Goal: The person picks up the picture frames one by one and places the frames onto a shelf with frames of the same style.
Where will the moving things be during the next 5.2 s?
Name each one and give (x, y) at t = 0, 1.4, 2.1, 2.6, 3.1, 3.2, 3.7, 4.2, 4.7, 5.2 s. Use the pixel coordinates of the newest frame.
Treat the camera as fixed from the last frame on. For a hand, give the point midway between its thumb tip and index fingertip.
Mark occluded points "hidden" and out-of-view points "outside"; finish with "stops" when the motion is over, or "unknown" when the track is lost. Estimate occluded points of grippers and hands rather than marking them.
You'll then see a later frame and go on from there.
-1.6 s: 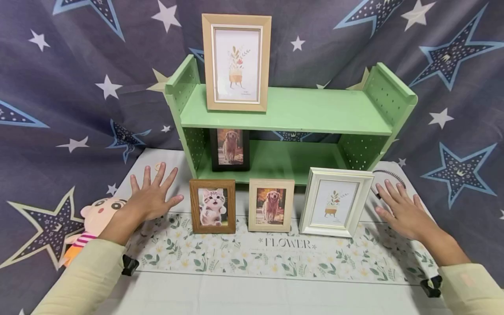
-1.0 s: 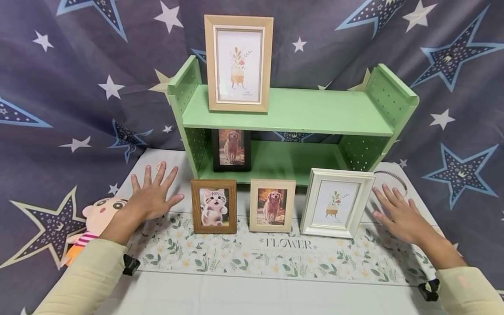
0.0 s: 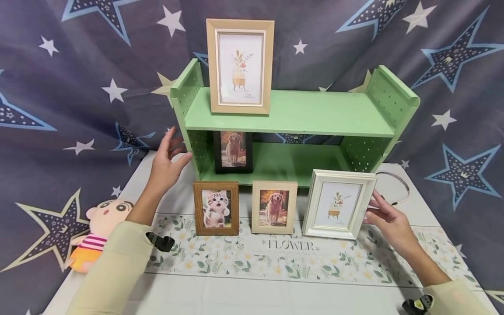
white picture frame with plant print: (339, 204) (338, 204) (357, 193) (361, 179) (368, 156) (372, 150) (381, 103) (356, 78) (339, 75) (331, 77)
right hand: (364, 201) (359, 203) (379, 192) (386, 178) (398, 154) (402, 148) (411, 106) (384, 80) (364, 76) (357, 77)

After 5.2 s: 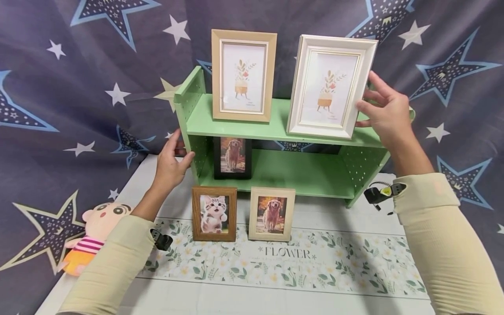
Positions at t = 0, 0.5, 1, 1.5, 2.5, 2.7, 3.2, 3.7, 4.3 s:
right hand: (354, 88) (353, 87) (362, 102) (355, 154) (296, 203) (290, 207) (286, 215) stops

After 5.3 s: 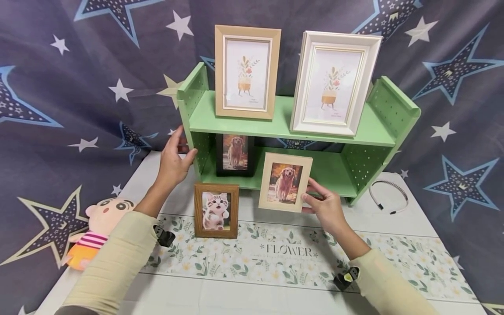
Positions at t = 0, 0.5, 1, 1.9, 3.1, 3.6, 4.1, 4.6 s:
beige picture frame with dog photo: (285, 182) (282, 171) (280, 165) stops
right hand: (299, 185) (296, 173) (294, 168) (293, 165) (260, 190) (237, 203) (232, 210) (231, 210)

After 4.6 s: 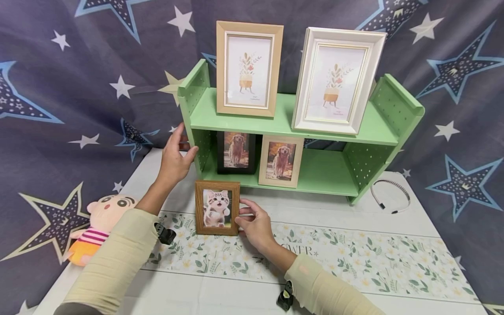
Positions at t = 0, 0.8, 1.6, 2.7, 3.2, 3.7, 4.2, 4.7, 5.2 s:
brown picture frame with kitten photo: (217, 207) (217, 208) (238, 205) (278, 206) (303, 201) (325, 189) (331, 174) (327, 169) (326, 166)
right hand: (232, 208) (231, 208) (252, 205) (293, 206) (319, 203) (341, 191) (346, 177) (342, 171) (340, 166)

